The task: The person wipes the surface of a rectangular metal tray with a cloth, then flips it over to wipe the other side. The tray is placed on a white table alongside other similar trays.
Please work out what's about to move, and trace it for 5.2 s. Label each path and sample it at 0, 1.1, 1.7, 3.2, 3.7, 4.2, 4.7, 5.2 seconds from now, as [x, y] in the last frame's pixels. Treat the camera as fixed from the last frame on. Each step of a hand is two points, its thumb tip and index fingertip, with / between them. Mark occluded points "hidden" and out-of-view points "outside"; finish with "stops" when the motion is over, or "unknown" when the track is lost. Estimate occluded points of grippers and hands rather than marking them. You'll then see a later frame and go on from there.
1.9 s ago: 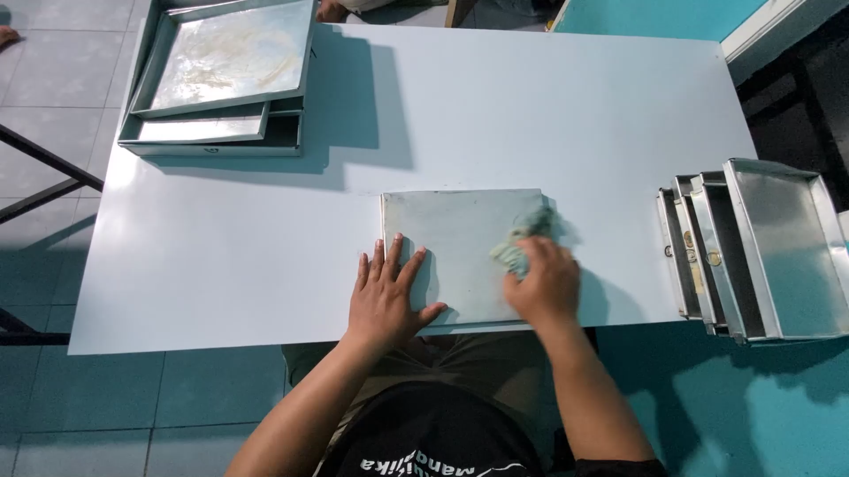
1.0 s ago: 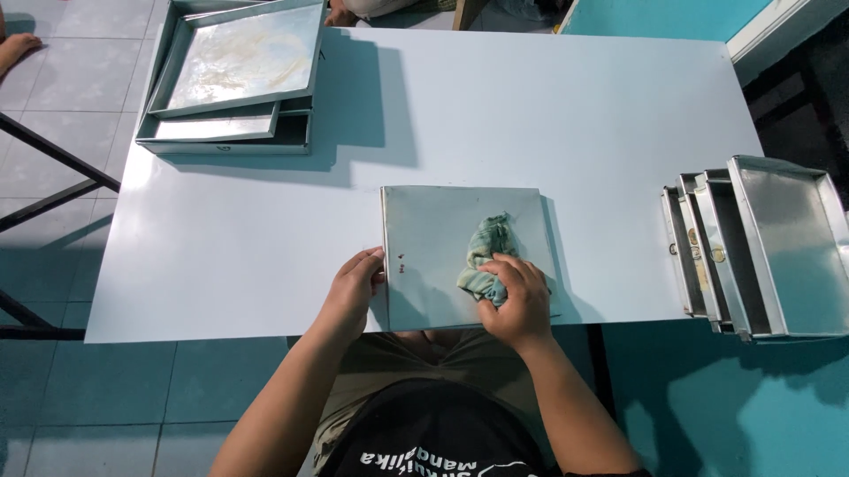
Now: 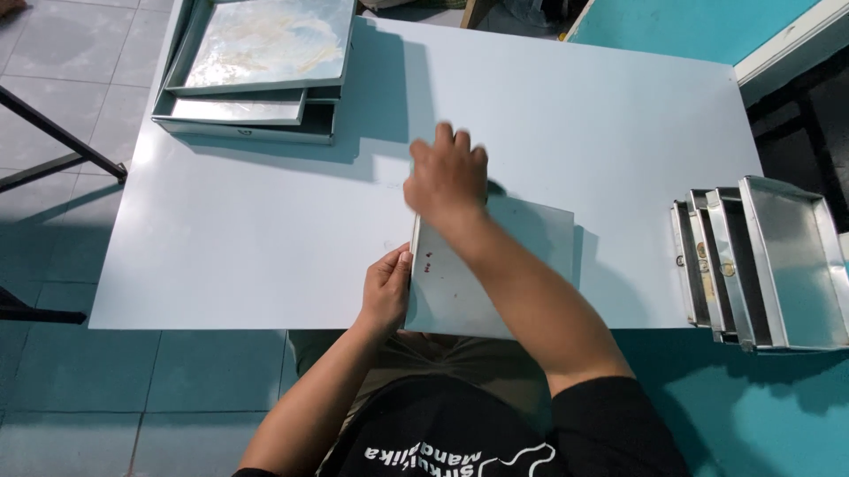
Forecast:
green cloth: [488, 189] [565, 245] [515, 248] [575, 269] [575, 269] [575, 269] [575, 269] [563, 240]
clean metal tray: [492, 268] [481, 249] [469, 244] [796, 209] outside [822, 279] [808, 273] [808, 273]
left hand: [404, 252]/[420, 245] [400, 242]/[411, 233] [390, 245]/[401, 234] [456, 274]/[449, 239] [457, 290]/[455, 257] [459, 294]/[458, 261] [453, 279]/[449, 251] [328, 81]/[343, 96]
right hand: [423, 174]/[421, 162] [560, 259]/[560, 242] [511, 276]/[508, 256] [781, 337]/[790, 330] [771, 314]/[777, 302] [759, 319]/[765, 304] [626, 278]/[651, 258] [527, 265]/[548, 238]

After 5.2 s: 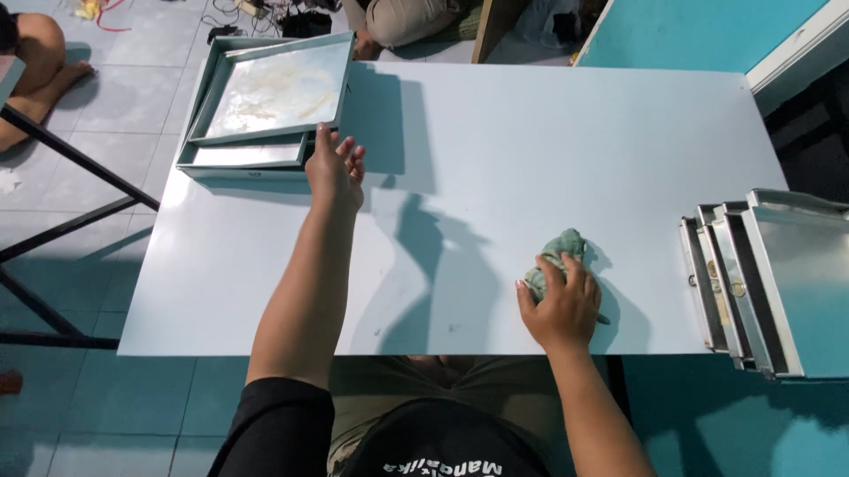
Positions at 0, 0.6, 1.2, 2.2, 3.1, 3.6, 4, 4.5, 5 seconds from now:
green cloth: [560, 261] [556, 262] [561, 274] [571, 278] [513, 234] [507, 298] [502, 231] [504, 302] [497, 227]
grease-smeared metal tray: [275, 89] [279, 87] [451, 194] [436, 265] [446, 272] stops
left hand: [320, 125]/[338, 136] [333, 127]/[343, 134] [367, 255]/[370, 274] [448, 336]/[446, 315] [455, 342]/[445, 342] stops
right hand: [521, 287]/[540, 259] [520, 285]/[538, 265] [547, 293]/[581, 251] [564, 291]/[581, 278] [523, 246]/[506, 224] [526, 324]/[500, 306] [518, 241]/[500, 228] [528, 318]/[503, 317] [516, 239]/[494, 238]

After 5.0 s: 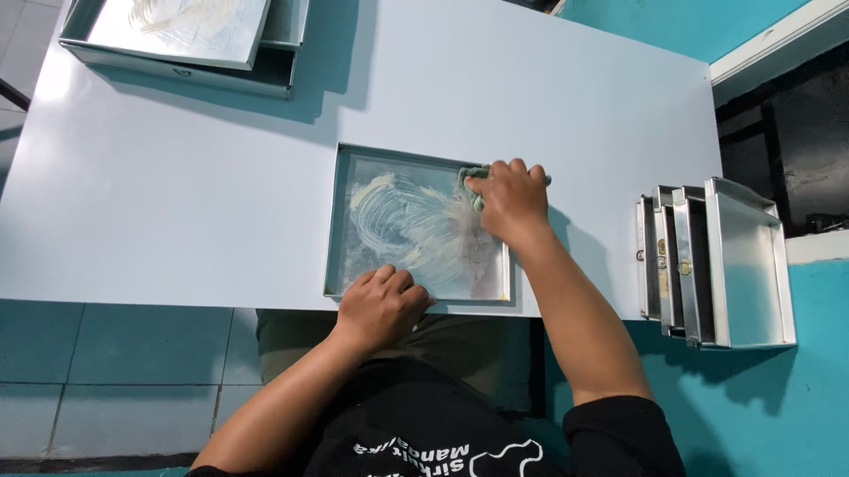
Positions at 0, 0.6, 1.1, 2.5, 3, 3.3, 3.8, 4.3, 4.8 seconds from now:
green cloth: [475, 184] [469, 203] [465, 248] [531, 216] [475, 288] [449, 286] [440, 280] [471, 249] [454, 250]
right hand: [498, 199]/[474, 195] [489, 212]/[465, 215] [485, 263]/[460, 264] [485, 217]/[492, 227] [505, 292]/[482, 291] [475, 298]/[460, 293] [464, 294]/[451, 290] [500, 237]/[482, 248] [479, 272]/[456, 256]

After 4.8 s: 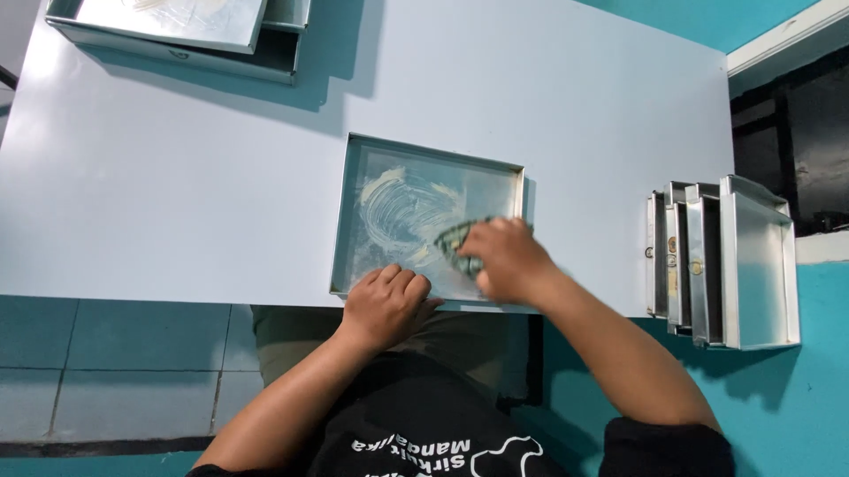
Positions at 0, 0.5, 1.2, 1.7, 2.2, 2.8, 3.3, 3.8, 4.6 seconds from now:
green cloth: [460, 249] [479, 214] [464, 246] [471, 234] [467, 199] [466, 255] [480, 188] [464, 254] [464, 270]
right hand: [486, 272]/[463, 255] [478, 202]/[477, 183] [466, 253]/[465, 236] [465, 242]/[467, 222] [484, 208]/[470, 202] [477, 281]/[479, 275] [495, 194]/[480, 187] [490, 264]/[483, 266] [494, 288]/[474, 280]

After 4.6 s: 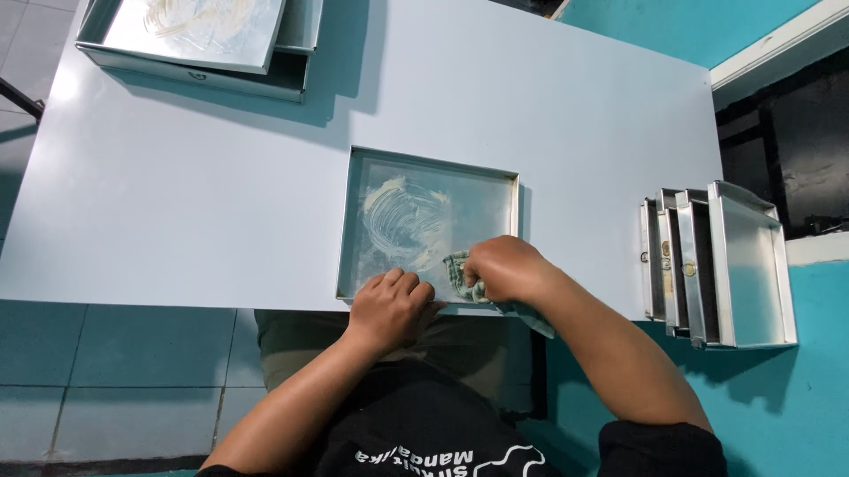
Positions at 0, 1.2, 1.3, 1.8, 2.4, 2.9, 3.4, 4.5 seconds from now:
green cloth: [463, 276] [474, 228] [472, 226] [455, 274] [462, 213] [478, 251] [481, 197] [400, 154]
right hand: [492, 293]/[473, 286] [466, 209]/[463, 186] [464, 204]/[462, 183] [463, 291]/[457, 271] [463, 190]/[446, 184] [458, 270]/[450, 272] [456, 209]/[450, 207] [376, 181]/[363, 176]

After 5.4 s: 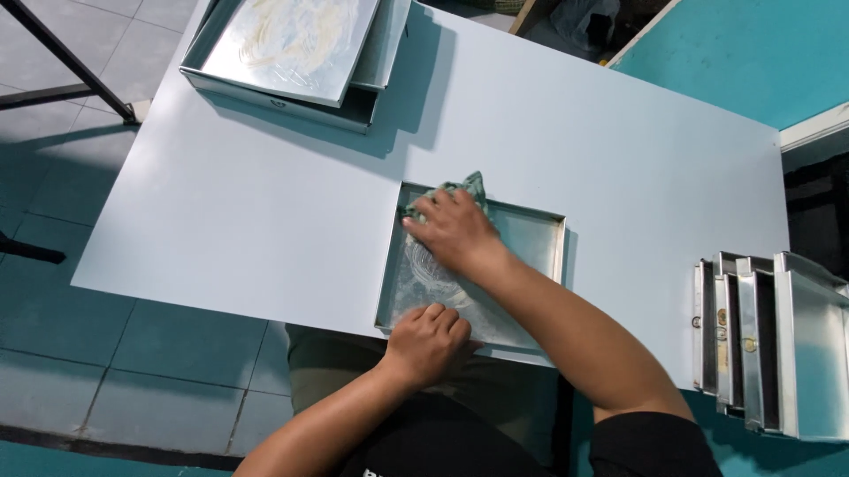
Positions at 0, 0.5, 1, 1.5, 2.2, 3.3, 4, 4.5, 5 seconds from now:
green cloth: [451, 197] [536, 217] [495, 206] [499, 198] [601, 244] [493, 214] [536, 256] [435, 198] [525, 219]
right hand: [427, 227]/[410, 225] [503, 239]/[495, 236] [466, 232]/[459, 226] [451, 214]/[455, 218] [549, 244]/[552, 249] [463, 236]/[455, 238] [538, 246]/[530, 255] [414, 225]/[419, 236] [501, 239]/[501, 246]

